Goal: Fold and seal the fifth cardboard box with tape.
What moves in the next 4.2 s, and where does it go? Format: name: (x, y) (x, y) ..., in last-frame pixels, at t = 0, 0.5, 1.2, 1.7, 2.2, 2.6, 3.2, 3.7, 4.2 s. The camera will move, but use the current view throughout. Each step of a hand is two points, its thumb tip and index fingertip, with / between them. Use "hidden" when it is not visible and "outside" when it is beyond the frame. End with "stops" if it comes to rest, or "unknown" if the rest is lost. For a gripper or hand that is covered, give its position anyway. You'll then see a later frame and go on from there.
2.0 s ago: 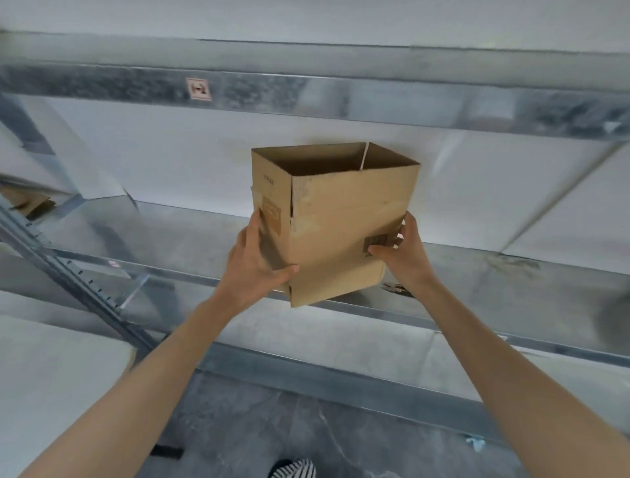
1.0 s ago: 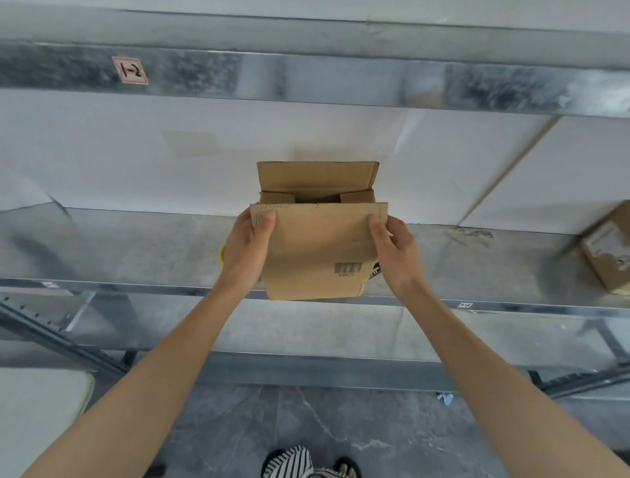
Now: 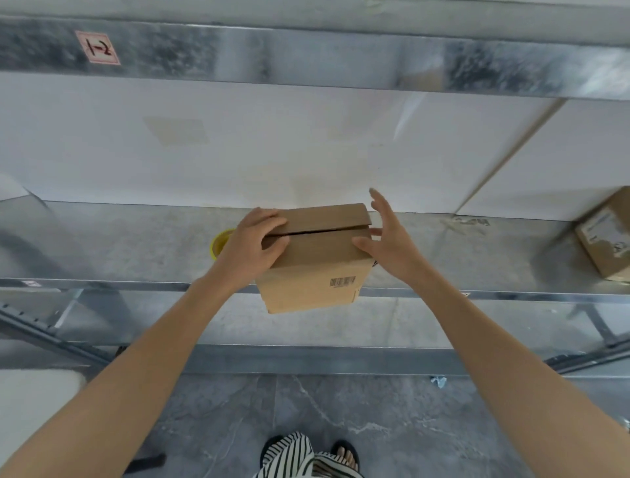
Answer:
yellow tape roll: (230, 246) (230, 246) (230, 246) (230, 246) (235, 251) (231, 248) (289, 209) (295, 210) (293, 200)
black thread snips: (375, 262) (375, 262) (407, 257) (419, 261) stops
left hand: (286, 235)/(284, 217) (325, 262)/(303, 211) (328, 257)/(305, 211) (334, 252)/(317, 204) (265, 275)/(246, 237) (232, 252)/(235, 250) (294, 226)/(294, 218) (314, 218)/(309, 216) (306, 177)/(271, 194)
right hand: (355, 236)/(367, 193) (383, 234)/(374, 221) (402, 257)/(406, 255) (349, 199)/(337, 183) (318, 223)/(315, 211) (318, 224)/(315, 209) (327, 226)/(320, 197) (329, 212)/(327, 209) (354, 205)/(355, 203)

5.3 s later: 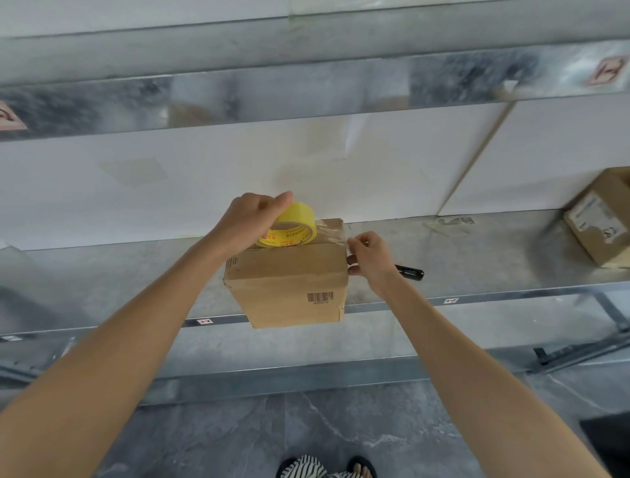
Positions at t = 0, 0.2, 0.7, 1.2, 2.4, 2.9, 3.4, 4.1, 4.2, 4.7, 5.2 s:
brown cardboard box: (290, 276) (290, 276) (287, 275) (285, 276) (280, 275) (276, 273) (270, 275) (277, 262) (279, 263) (284, 266) (293, 257)
yellow tape roll: (286, 225) (286, 224) (282, 221) (226, 241) (197, 268) (195, 273) (175, 279) (256, 328) (260, 332) (291, 363) (309, 348)
left hand: (290, 191)/(264, 222) (290, 191)/(267, 222) (291, 189)/(271, 213) (256, 207)/(229, 220) (220, 241)/(188, 263) (220, 242)/(198, 267) (189, 263)/(178, 276) (270, 308)/(272, 309) (273, 315)/(276, 308) (295, 327)/(284, 324) (308, 312)/(311, 304)
right hand: (351, 240)/(352, 244) (345, 239)/(354, 238) (279, 257)/(312, 201) (280, 257)/(302, 213) (282, 257)/(301, 214) (248, 290)/(265, 245) (209, 282)/(242, 244) (295, 287)/(271, 246) (286, 295)/(278, 241) (306, 297)/(281, 249) (339, 290)/(335, 238)

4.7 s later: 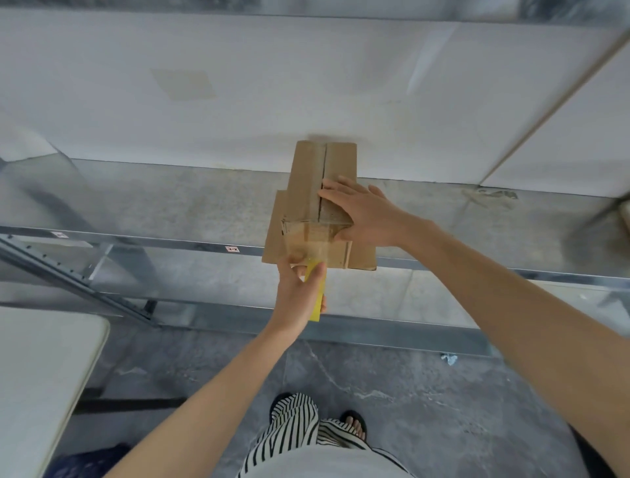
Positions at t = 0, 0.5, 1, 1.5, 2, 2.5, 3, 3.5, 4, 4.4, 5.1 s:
brown cardboard box: (320, 202) (331, 194) stops
yellow tape roll: (315, 291) (332, 280) (334, 280) (333, 278) (333, 276) (336, 271) (328, 275) (327, 277) (325, 276) (325, 283) (303, 284)
black thread snips: (434, 234) (434, 234) (420, 232) (389, 236) (353, 236) (352, 233) (358, 227) (360, 246) (395, 241) (408, 240) (408, 240)
left hand: (322, 262)/(310, 259) (336, 251)/(340, 245) (335, 252)/(339, 249) (338, 248)/(341, 246) (338, 247)/(343, 243) (339, 242)/(343, 243) (334, 248)/(339, 241) (335, 250)/(338, 242) (333, 249)/(333, 238) (332, 257)/(336, 256) (310, 259)/(315, 261)
right hand: (335, 237)/(318, 187) (369, 237)/(374, 184) (423, 232)/(431, 232) (385, 233)/(379, 242) (355, 237)/(354, 247) (352, 235)/(349, 240) (356, 230)/(355, 237) (358, 243)/(376, 261) (396, 241)/(395, 244) (399, 225)/(403, 208) (333, 232)/(328, 188)

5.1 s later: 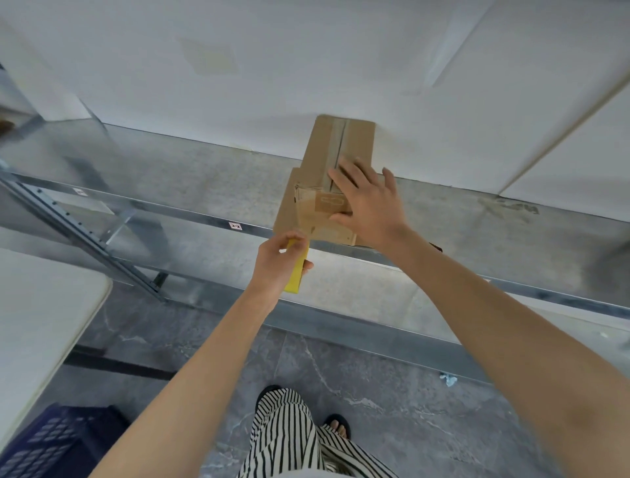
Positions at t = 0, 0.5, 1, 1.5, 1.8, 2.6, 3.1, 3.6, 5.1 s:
brown cardboard box: (332, 179) (330, 177) (333, 174) (334, 174) (332, 174) (320, 169) (327, 168) stops
yellow tape roll: (295, 265) (273, 249) (249, 200) (228, 188) (226, 190) (226, 190) (226, 190) (226, 190) (237, 129)
left hand: (305, 241)/(308, 242) (283, 221)/(280, 230) (249, 202)/(251, 169) (229, 207)/(244, 179) (265, 171)/(266, 154) (299, 184)/(285, 116) (315, 178)/(302, 124) (313, 186)/(298, 136) (238, 139)/(240, 136)
right hand: (334, 219)/(334, 173) (308, 199)/(332, 176) (338, 150)/(343, 146) (339, 149)/(366, 129) (334, 152)/(363, 132) (339, 171)/(364, 103) (335, 140)/(362, 126) (355, 132)/(360, 139) (240, 132)/(256, 104)

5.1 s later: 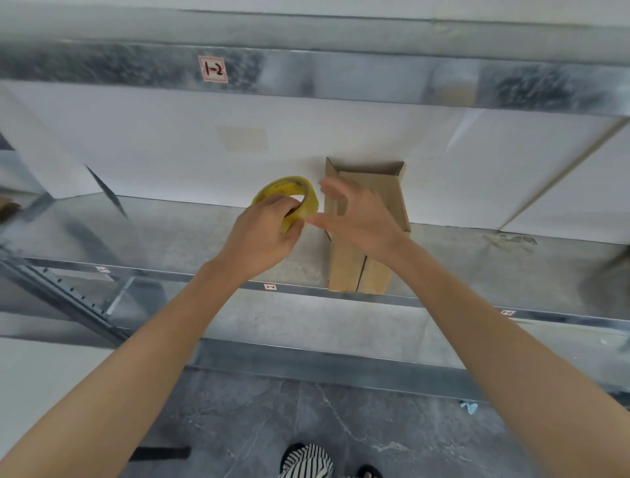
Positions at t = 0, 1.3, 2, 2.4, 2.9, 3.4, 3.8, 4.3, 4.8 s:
brown cardboard box: (365, 225) (365, 225) (365, 225) (365, 225) (365, 225) (369, 224) (367, 226) (380, 228) (380, 228)
yellow tape roll: (285, 204) (295, 237) (287, 232) (295, 232) (312, 240) (335, 255) (326, 275) (336, 279) (338, 280)
black thread snips: (437, 281) (437, 281) (437, 281) (437, 281) (437, 281) (437, 281) (437, 281) (437, 281) (446, 259)
left hand: (298, 217)/(297, 213) (304, 211)/(275, 236) (312, 208)/(281, 227) (314, 214)/(291, 227) (329, 226)/(304, 242) (336, 252)/(338, 261) (338, 255)/(347, 241) (346, 259)/(353, 242) (349, 267)/(367, 259)
right hand: (306, 214)/(313, 186) (410, 193)/(425, 197) (434, 220)/(448, 225) (429, 228)/(443, 232) (399, 249)/(405, 239) (394, 207)/(399, 190) (395, 206)/(396, 189) (440, 289)/(441, 281) (449, 263)/(443, 267)

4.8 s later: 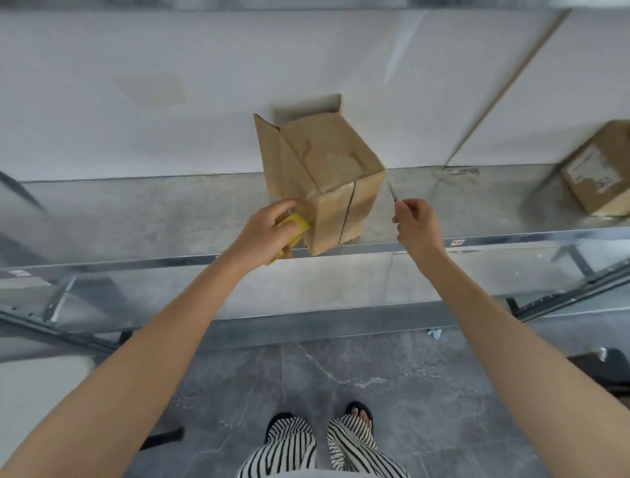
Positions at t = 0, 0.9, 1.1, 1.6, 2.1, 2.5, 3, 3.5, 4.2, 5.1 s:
brown cardboard box: (323, 177) (323, 177) (323, 177) (323, 177) (334, 179) (334, 178) (335, 178) (341, 177) stops
yellow tape roll: (286, 237) (284, 238) (285, 237) (284, 221) (254, 222) (235, 222) (241, 225) stops
black thread snips: (396, 199) (319, 233) (315, 227) (339, 194) (374, 144) (378, 146) (384, 146) (394, 145) (399, 213) (426, 223)
left hand: (297, 221)/(314, 210) (308, 220)/(312, 223) (306, 217)/(311, 220) (308, 218)/(305, 218) (284, 212)/(284, 228) (254, 236)/(259, 203) (308, 183)/(320, 191) (308, 202)/(311, 190) (314, 172)/(304, 159) (348, 189)/(333, 147)
right hand: (399, 202)/(393, 208) (321, 223)/(320, 241) (323, 221)/(322, 240) (337, 191)/(349, 195) (361, 149)/(382, 142) (361, 150)/(377, 141) (360, 150)/(375, 141) (369, 148)/(377, 142) (394, 215)/(396, 209) (362, 193)/(360, 142)

